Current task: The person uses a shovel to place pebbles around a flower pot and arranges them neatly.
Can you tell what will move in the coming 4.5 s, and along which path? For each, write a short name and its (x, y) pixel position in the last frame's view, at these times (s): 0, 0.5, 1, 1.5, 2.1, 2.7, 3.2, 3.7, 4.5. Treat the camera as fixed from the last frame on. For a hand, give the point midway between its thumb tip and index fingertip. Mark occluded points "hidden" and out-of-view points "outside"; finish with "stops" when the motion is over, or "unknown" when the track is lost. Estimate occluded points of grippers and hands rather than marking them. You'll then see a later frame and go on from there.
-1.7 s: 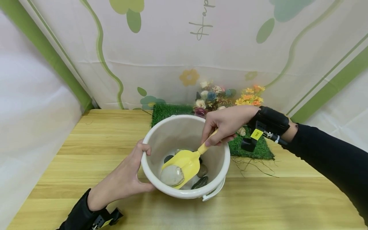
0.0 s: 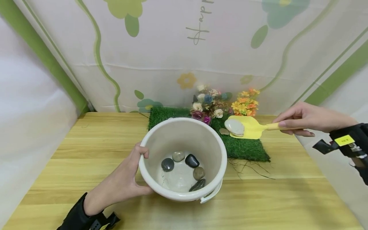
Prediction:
yellow plastic shovel: (252, 128) (264, 131) (265, 138) (264, 143) (263, 143) (271, 143) (268, 129) (244, 120) (195, 138)
flat white pebble: (235, 127) (249, 127) (251, 135) (251, 139) (247, 140) stops
right hand: (282, 126) (292, 134) (291, 142) (290, 149) (291, 148) (298, 147) (297, 134) (274, 119) (217, 126)

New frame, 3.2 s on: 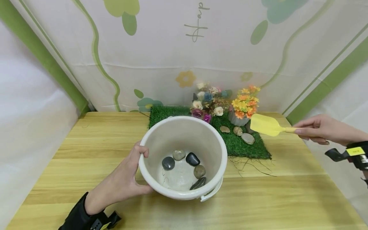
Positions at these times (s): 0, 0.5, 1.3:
yellow plastic shovel: (269, 127) (244, 118) (194, 137)
right hand: (298, 131) (274, 116) (216, 124)

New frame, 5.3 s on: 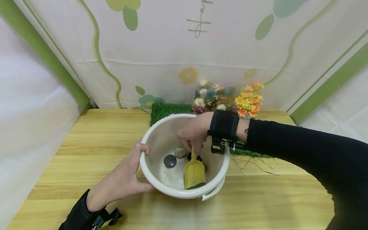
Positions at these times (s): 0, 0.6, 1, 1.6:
yellow plastic shovel: (194, 172) (191, 174) (189, 174) (186, 174)
elongated dark gray pebble: (197, 186) (195, 188) (191, 188) (186, 187)
right hand: (198, 149) (196, 157) stops

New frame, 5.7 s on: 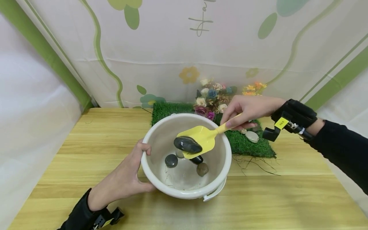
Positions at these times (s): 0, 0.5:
yellow plastic shovel: (202, 137) (223, 122)
elongated dark gray pebble: (188, 144) (208, 126)
right hand: (228, 128) (252, 117)

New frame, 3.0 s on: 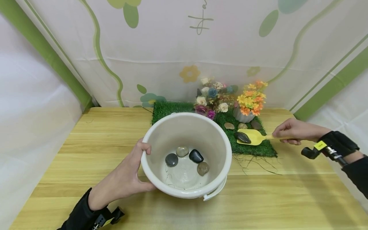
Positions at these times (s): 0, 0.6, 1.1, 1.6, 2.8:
yellow plastic shovel: (255, 137) (257, 137) (266, 130) (266, 118) (214, 115)
right hand: (278, 138) (281, 135) (293, 131) (296, 124) (246, 115)

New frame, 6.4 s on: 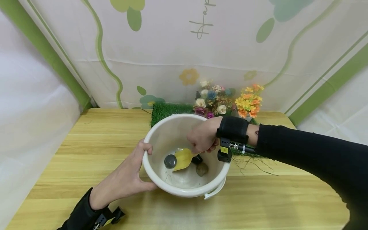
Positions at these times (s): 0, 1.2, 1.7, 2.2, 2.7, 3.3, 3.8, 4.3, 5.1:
yellow plastic shovel: (183, 158) (174, 162) (174, 161) (174, 159) (176, 156) (187, 144) (214, 125) (249, 116) (263, 133)
round dark gray pebble: (170, 162) (163, 166) (163, 166) (162, 163) (161, 160) (169, 146) (198, 123) (234, 110) (251, 127)
right hand: (199, 153) (193, 157) (195, 156) (200, 153) (204, 151) (220, 142) (252, 129) (284, 125) (292, 144)

